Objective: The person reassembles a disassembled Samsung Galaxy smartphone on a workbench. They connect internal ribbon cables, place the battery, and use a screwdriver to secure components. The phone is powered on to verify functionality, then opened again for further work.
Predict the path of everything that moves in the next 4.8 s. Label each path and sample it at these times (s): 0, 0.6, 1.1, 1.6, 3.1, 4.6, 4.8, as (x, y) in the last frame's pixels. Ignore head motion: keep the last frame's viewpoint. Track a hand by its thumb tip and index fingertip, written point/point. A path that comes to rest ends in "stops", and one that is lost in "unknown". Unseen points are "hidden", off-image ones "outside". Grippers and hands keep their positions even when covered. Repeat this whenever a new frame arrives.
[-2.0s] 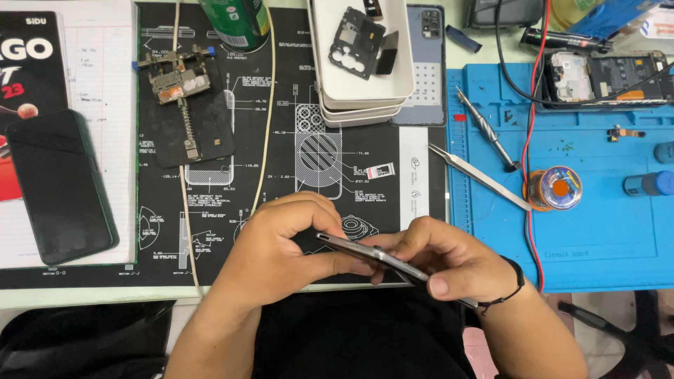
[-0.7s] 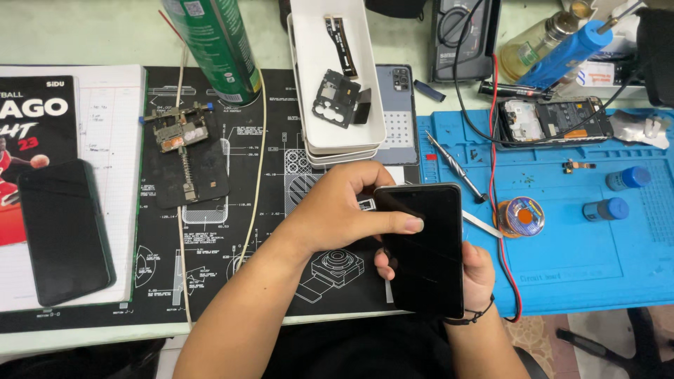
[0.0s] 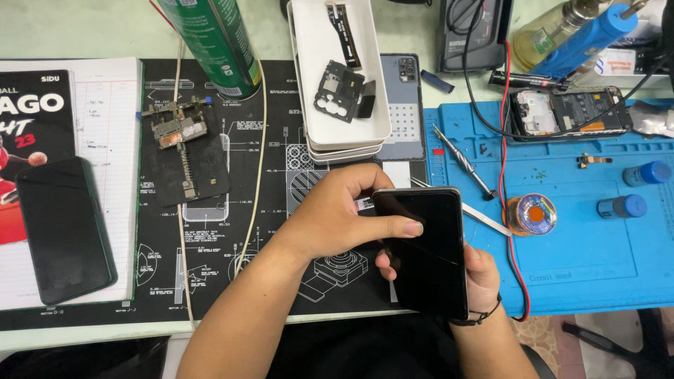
Samsung Galaxy smartphone with open back: (423, 254) (421, 251) (420, 253) (412, 234) (399, 231) (408, 226) (408, 226)
left hand: (413, 230)/(392, 210) (409, 228)/(389, 212) (406, 232)/(388, 213) (374, 183)/(406, 176) (388, 196)/(404, 186) (381, 204)/(392, 181) (382, 205)/(393, 181)
right hand: (475, 247)/(398, 213) (473, 248)/(399, 213) (469, 282)/(417, 205) (401, 281)/(417, 233) (386, 268)/(411, 212) (395, 263)/(421, 200) (393, 263)/(413, 201)

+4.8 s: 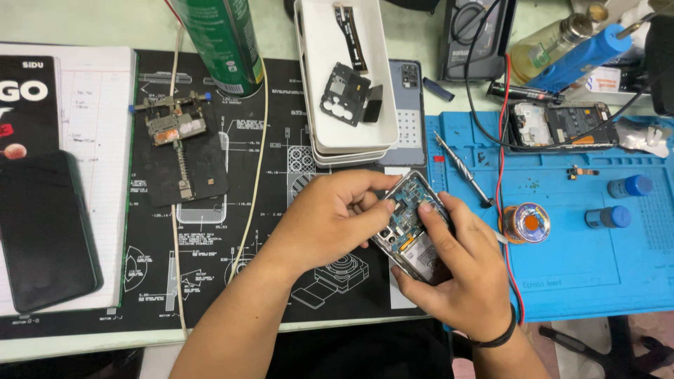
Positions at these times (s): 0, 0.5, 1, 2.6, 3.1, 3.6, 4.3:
Samsung Galaxy smartphone with open back: (417, 232) (415, 230) (427, 226) (420, 220) (456, 233) (503, 231) (502, 228)
left hand: (392, 210)/(402, 186) (392, 205)/(400, 188) (375, 169)/(401, 174) unknown
right hand: (400, 270)/(424, 207) (408, 268)/(423, 201) (409, 266)/(466, 184) (396, 249)/(460, 184) (451, 269)/(452, 189) (565, 249)/(480, 174) (565, 243)/(492, 175)

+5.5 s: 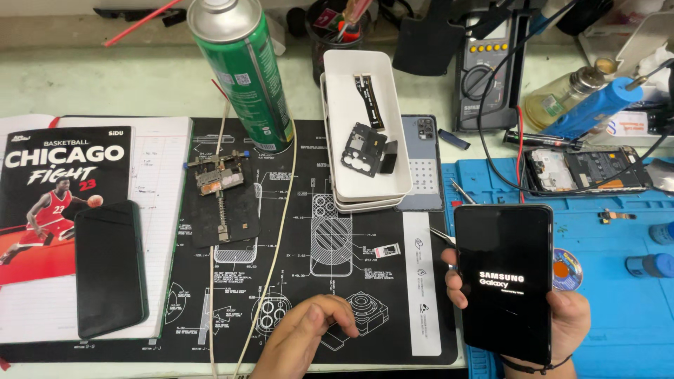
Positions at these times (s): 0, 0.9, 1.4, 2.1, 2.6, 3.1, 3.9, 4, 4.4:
Samsung Galaxy smartphone with open back: (504, 282) (442, 258) (444, 230) (502, 223) (518, 229) (514, 234) (502, 245) (501, 244) (476, 243)
small SIM card tray: (386, 251) (386, 251) (386, 251) (385, 250) (391, 247) (367, 152) (354, 121) (353, 118) (348, 106)
left hand: (310, 302)/(344, 323) (313, 300)/(345, 321) (314, 299)/(342, 317) (383, 261)/(375, 245) (386, 253)/(379, 246) (357, 168)/(354, 154) (339, 89)/(343, 82) (340, 88)/(344, 82) (378, 208)/(375, 162)
right hand: (560, 289)/(485, 224) (482, 249)/(407, 228) (489, 227)/(410, 202) (559, 225)/(472, 189) (577, 233)/(486, 186) (573, 240)/(483, 193) (554, 250)/(463, 203) (553, 249)/(464, 202) (519, 249)/(442, 209)

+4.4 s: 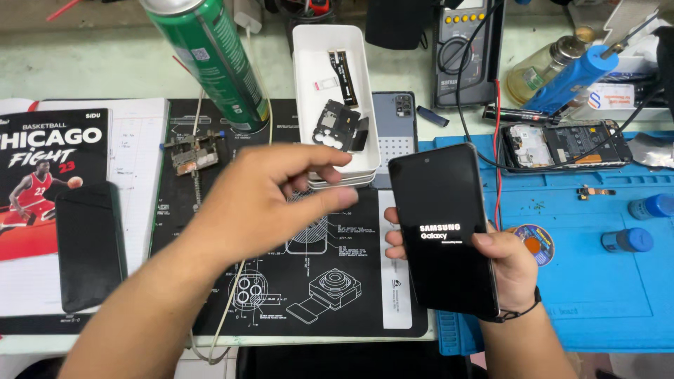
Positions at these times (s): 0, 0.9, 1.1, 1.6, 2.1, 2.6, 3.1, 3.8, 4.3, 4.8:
Samsung Galaxy smartphone with open back: (443, 231) (390, 255) (386, 255) (377, 247) (372, 248) (369, 250) (372, 243) stops
left hand: (342, 197)/(340, 151) (338, 265)/(345, 219) (340, 264)/(345, 212) (338, 258)/(340, 201) (334, 254)/(338, 197) (330, 246)/(328, 198) (335, 250)/(336, 207) (338, 251)/(340, 202) stops
right hand: (482, 236)/(414, 198) (418, 246)/(357, 233) (409, 244)/(354, 234) (405, 240)/(348, 241) (395, 246)/(350, 245) (381, 259)/(368, 253) (383, 254)/(363, 241) stops

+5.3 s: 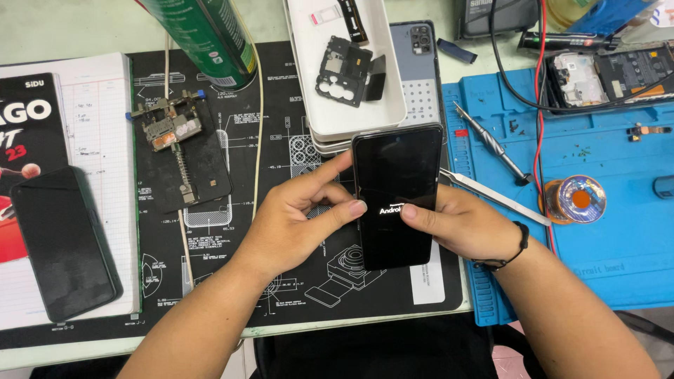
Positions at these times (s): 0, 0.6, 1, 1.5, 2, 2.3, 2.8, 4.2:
left hand: (356, 212)/(353, 152) (358, 216)/(353, 151) (364, 232)/(356, 150) stops

